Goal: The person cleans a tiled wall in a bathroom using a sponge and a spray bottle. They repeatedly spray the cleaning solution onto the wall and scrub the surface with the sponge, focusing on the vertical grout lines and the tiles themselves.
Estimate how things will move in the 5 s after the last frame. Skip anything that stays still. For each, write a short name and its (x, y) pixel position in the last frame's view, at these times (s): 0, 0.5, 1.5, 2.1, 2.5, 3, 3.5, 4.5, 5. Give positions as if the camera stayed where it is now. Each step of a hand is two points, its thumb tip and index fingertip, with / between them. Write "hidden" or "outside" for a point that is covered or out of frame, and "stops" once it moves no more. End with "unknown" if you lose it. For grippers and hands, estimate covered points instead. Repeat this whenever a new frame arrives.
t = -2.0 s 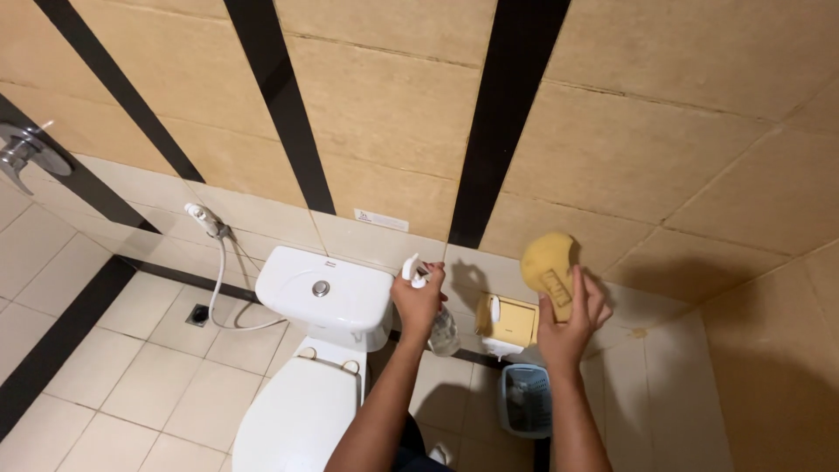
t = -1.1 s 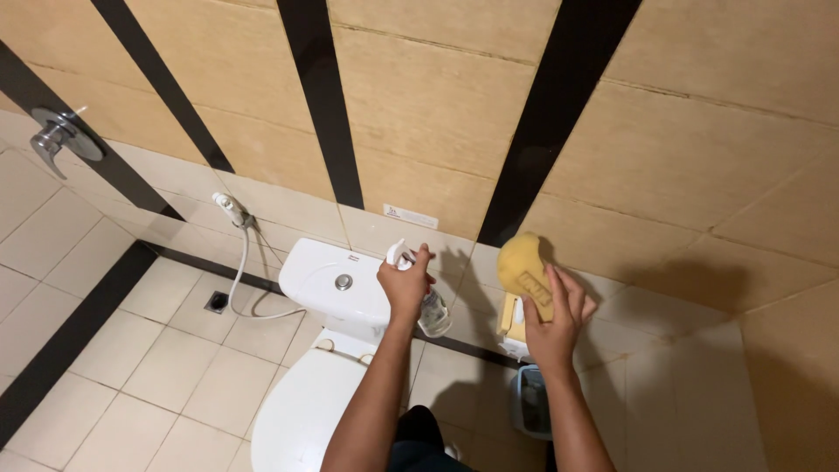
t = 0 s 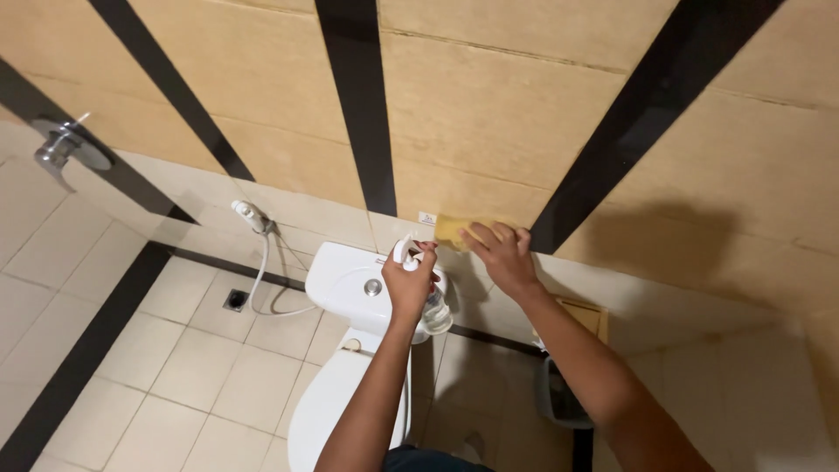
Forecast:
yellow sponge: (464, 233) (523, 195) (600, 245) (575, 197) (530, 278) (600, 93) (537, 244) (642, 114) (557, 149)
clear spray bottle with white trigger: (427, 295) (440, 301) (496, 343) (510, 349) (503, 359) (506, 345) (496, 334) (500, 302) (464, 279)
left hand: (432, 245)/(429, 250) (453, 252)/(448, 257) (508, 292)/(506, 300) (512, 297)/(509, 298) (503, 304)/(502, 307) (507, 293)/(502, 296) (496, 282)/(495, 284) (508, 251)/(504, 262) (467, 227)/(464, 233)
right hand: (485, 249)/(462, 231) (540, 218)/(527, 195) (599, 276)/(626, 247) (588, 222)/(589, 199) (549, 288)/(531, 272) (619, 130)/(621, 102) (564, 256)/(539, 243) (658, 154)/(665, 113) (571, 178)/(569, 147)

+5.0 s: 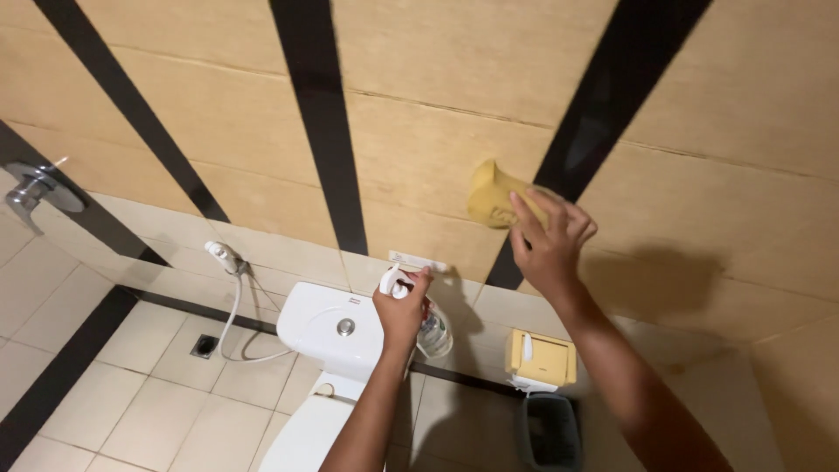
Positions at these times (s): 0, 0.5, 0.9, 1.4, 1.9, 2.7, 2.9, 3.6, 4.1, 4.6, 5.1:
yellow sponge: (503, 198) (455, 218) (394, 247) (363, 194) (362, 123) (422, 205) (419, 97) (381, 252) (385, 279) (394, 285) (408, 277)
clear spray bottle with white trigger: (425, 320) (382, 321) (346, 318) (342, 317) (337, 325) (348, 302) (352, 306) (326, 326) (348, 343) (358, 346) (377, 342)
left hand: (427, 270)/(424, 275) (386, 270)/(379, 274) (354, 268)/(346, 273) (349, 267)/(343, 271) (340, 269)/(336, 276) (354, 246)/(352, 255) (357, 250)/(355, 258) (334, 271)/(327, 277) (365, 293)/(353, 292) (371, 295)/(360, 294) (388, 290)/(375, 292)
right hand: (518, 224)/(512, 197) (467, 244)/(465, 217) (418, 259)/(393, 242) (396, 207)/(366, 188) (395, 148)/(366, 113) (447, 221)/(424, 197) (440, 134)/(428, 83) (403, 265)/(378, 245) (397, 302)/(400, 265) (400, 309)/(417, 271) (412, 305)/(426, 263)

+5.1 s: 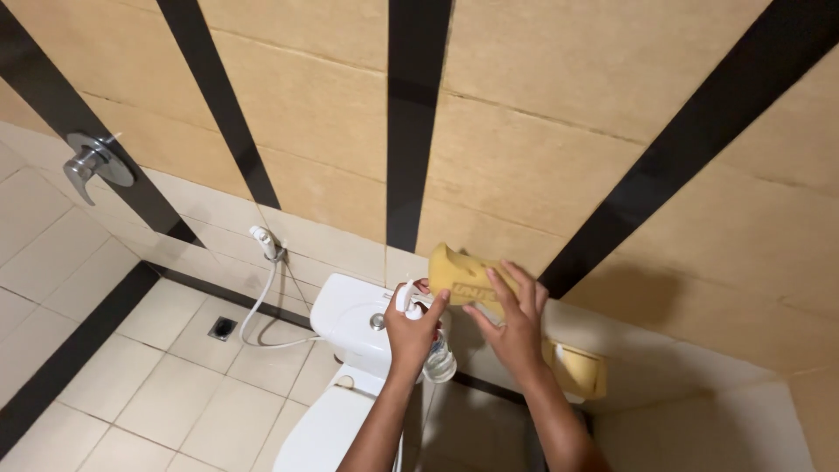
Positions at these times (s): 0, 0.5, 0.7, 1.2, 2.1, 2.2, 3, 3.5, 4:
yellow sponge: (468, 279) (496, 260) (506, 245) (548, 170) (579, 107) (577, 110) (561, 138) (572, 51) (522, 138)
clear spray bottle with white trigger: (431, 344) (468, 332) (476, 324) (495, 289) (471, 304) (473, 305) (489, 298) (493, 252) (462, 223)
left hand: (446, 291)/(430, 292) (478, 278)/(460, 281) (485, 271)/(469, 273) (510, 229)/(492, 234) (486, 245)/(471, 246) (489, 245)/(473, 247) (503, 237)/(490, 239) (515, 182)/(504, 190) (472, 151)/(464, 158)
right hand: (468, 308)/(490, 267) (500, 286)/(498, 249) (516, 269)/(511, 236) (556, 204)/(563, 159) (582, 153)/(602, 101) (587, 151)/(612, 97) (597, 160)/(593, 139) (605, 90)/(611, 55) (562, 154)/(549, 136)

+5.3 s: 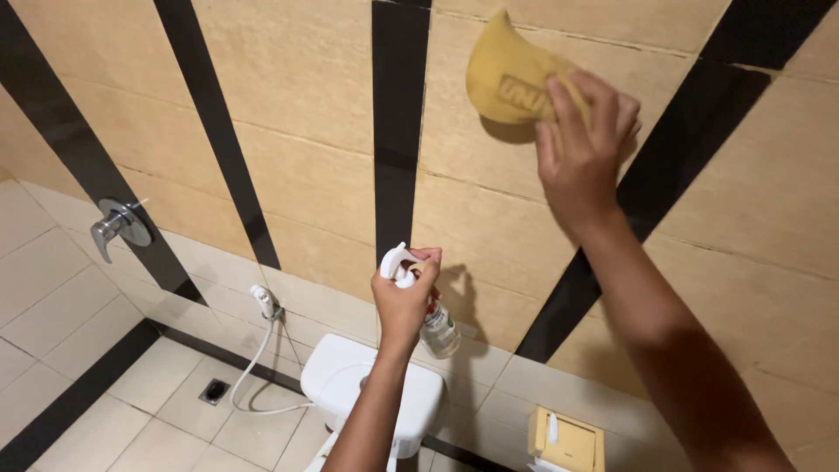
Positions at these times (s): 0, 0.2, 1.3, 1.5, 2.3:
yellow sponge: (522, 81) (473, 190) (436, 112) (391, 211) (436, 107)
clear spray bottle with white trigger: (429, 313) (426, 315) (358, 326) (344, 329) (333, 335)
left hand: (435, 255)/(431, 259) (433, 257)/(428, 260) (355, 267)/(350, 274) (343, 273)/(339, 278) (336, 278)/(334, 283)
right hand: (545, 125)/(553, 83) (507, 211)/(498, 191) (461, 153)/(457, 126) (423, 224)/(409, 214) (466, 144)/(463, 121)

